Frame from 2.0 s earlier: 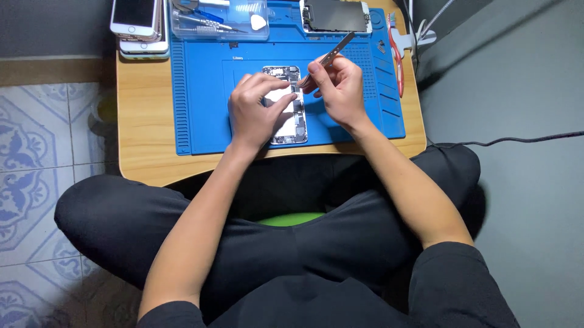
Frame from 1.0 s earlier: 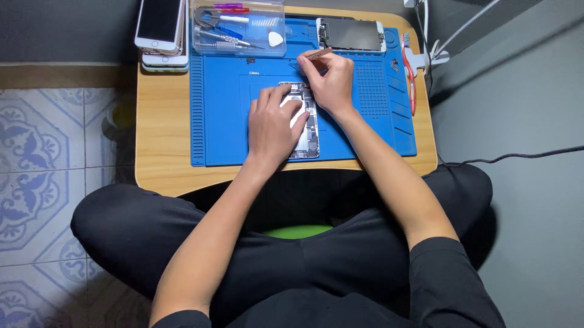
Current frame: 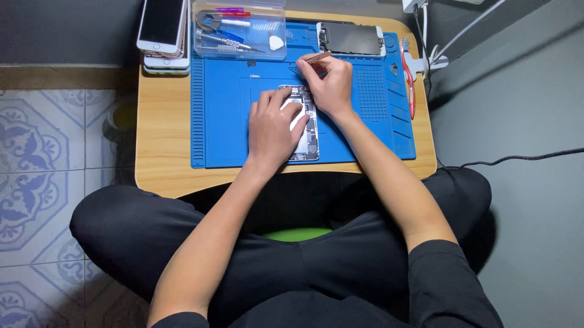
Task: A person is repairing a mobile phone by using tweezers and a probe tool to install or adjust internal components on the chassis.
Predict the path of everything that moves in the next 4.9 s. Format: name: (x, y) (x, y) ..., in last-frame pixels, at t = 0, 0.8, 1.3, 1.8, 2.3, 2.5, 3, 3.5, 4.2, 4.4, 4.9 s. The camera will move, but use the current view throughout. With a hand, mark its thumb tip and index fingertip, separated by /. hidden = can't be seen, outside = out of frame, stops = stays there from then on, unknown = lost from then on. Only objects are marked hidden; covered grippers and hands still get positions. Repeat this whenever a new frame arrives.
metal tweezers: (313, 59) (375, 70) (379, 81) (379, 87) (380, 93) stops
white-handled screwdriver: (230, 22) (230, 22) (230, 22) (230, 22) (230, 22) (231, 26) (321, 59) (328, 75) (310, 77) (311, 77) (307, 81)
left hand: (304, 116)/(298, 110) (310, 115)/(297, 96) (311, 119)/(297, 100) (312, 120)/(295, 97) (307, 123)/(294, 107) (305, 121)/(295, 102) (311, 117)/(294, 94) (311, 119)/(292, 96) (310, 118)/(290, 94) (310, 119)/(285, 90) (311, 118)/(283, 89)
right hand: (300, 62)/(299, 62) (378, 79)/(382, 59) (381, 86)/(385, 82) (367, 75)/(367, 76) (250, 31)/(249, 26) (254, 30)/(256, 26) (321, 49)/(326, 41) (324, 83)/(332, 59) (303, 84)/(315, 64) (304, 85)/(316, 64) (302, 80)/(310, 76)

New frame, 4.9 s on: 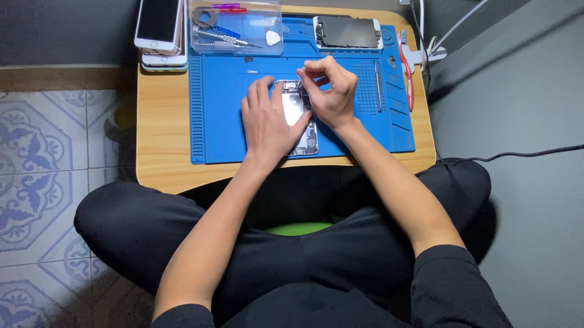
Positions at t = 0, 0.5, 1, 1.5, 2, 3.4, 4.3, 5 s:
left hand: (308, 112)/(280, 83) (307, 112)/(285, 85) (309, 111)/(285, 87) (310, 111)/(285, 85) (280, 82)/(279, 82) (285, 82)/(278, 78) (279, 91)/(280, 86) (291, 95)/(289, 91)
right hand: (298, 73)/(306, 69) (297, 73)/(300, 64) (303, 76)/(299, 64) (305, 75)/(297, 55) (305, 67)/(304, 59) (298, 72)/(297, 58) (308, 70)/(303, 56) (302, 74)/(300, 53)

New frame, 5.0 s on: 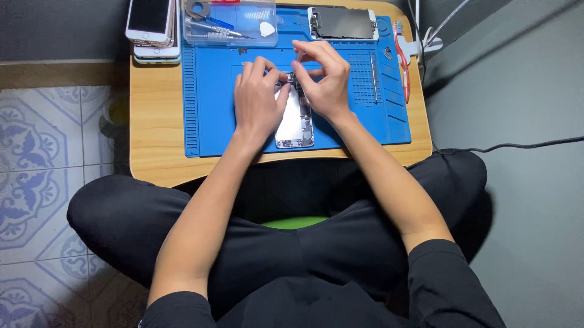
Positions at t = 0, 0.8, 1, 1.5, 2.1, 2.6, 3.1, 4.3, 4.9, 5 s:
metal tweezers: (375, 77) (375, 77) (375, 77) (375, 77) (375, 77) (375, 77) hidden (330, 59) stops
white-handled screwdriver: (297, 61) (299, 62) (299, 60) (292, 39) (236, 15) (220, 12) (220, 12) (220, 12) hidden hidden
left hand: (285, 86)/(282, 81) (287, 82)/(286, 82) (289, 84)/(286, 81) (287, 85)/(287, 86) (286, 87)/(284, 89) (290, 91)/(288, 92) (289, 90)/(290, 89) (296, 91)/(297, 86) stops
right hand: (294, 64)/(292, 42) (297, 60)/(298, 37) (298, 59)/(299, 36) (307, 37)/(312, 31) (242, 17)/(237, 13) (281, 3)/(278, 2) (370, 68)/(373, 60) (318, 69)/(318, 63) stops

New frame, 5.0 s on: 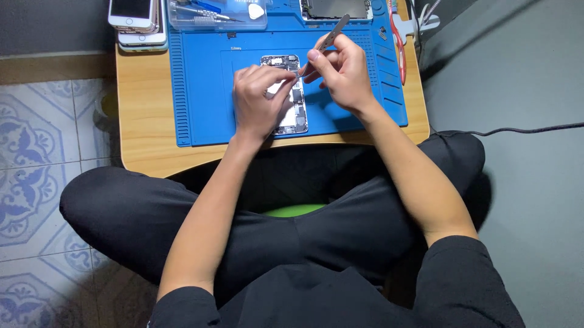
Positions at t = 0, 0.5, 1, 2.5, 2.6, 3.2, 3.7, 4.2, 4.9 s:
metal tweezers: (325, 45) (326, 44) (329, 43) (328, 44) (329, 44) (328, 45) (331, 36) (303, 34) (316, 30)
left hand: (294, 81)/(295, 76) (296, 83)/(298, 80) (294, 82)/(295, 78) (293, 84)/(291, 83) (295, 85)/(292, 83) (295, 84)/(293, 83) (288, 81)/(285, 75) (291, 86)/(282, 76) (291, 85)/(280, 69)
right hand: (311, 54)/(313, 50) (312, 54)/(314, 52) (315, 52)/(316, 50) (315, 53)/(317, 51) (316, 54)/(317, 51) (313, 57)/(315, 52) (316, 42)/(321, 39) (290, 38)/(293, 39) (303, 32)/(307, 29)

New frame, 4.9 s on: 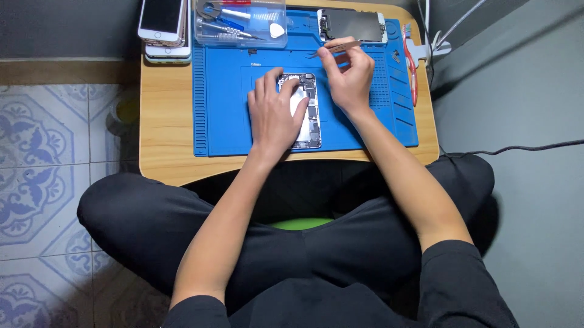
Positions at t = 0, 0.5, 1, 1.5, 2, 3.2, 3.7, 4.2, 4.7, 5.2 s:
metal tweezers: (336, 49) (381, 75) (388, 75) (381, 72) (383, 81) stops
blue-handled screwdriver: (227, 22) (227, 22) (227, 22) (227, 22) (227, 22) (329, 54) (329, 58) (321, 62) (319, 64) (315, 67)
right hand: (320, 49)/(323, 47) (381, 78)/(379, 75) (387, 81)/(390, 70) (381, 76)/(386, 68) (261, 20)/(261, 18) (328, 54)/(332, 34) (322, 65)/(338, 39) (316, 71)/(327, 45) (315, 72)/(323, 47) (312, 65)/(313, 57)

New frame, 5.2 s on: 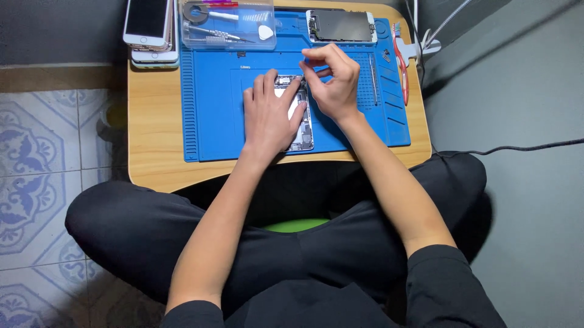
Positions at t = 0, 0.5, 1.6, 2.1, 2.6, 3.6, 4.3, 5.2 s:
blue-handled screwdriver: (305, 66) (309, 62) (308, 62) (309, 56) (308, 56) (320, 51) (316, 55) (316, 56)
right hand: (302, 64)/(303, 55) (308, 56)/(305, 45) (304, 57)/(299, 47) (305, 56)/(303, 36) (309, 58)/(303, 38) (313, 57)/(327, 26) (310, 60)/(318, 33) (310, 61)/(318, 34)

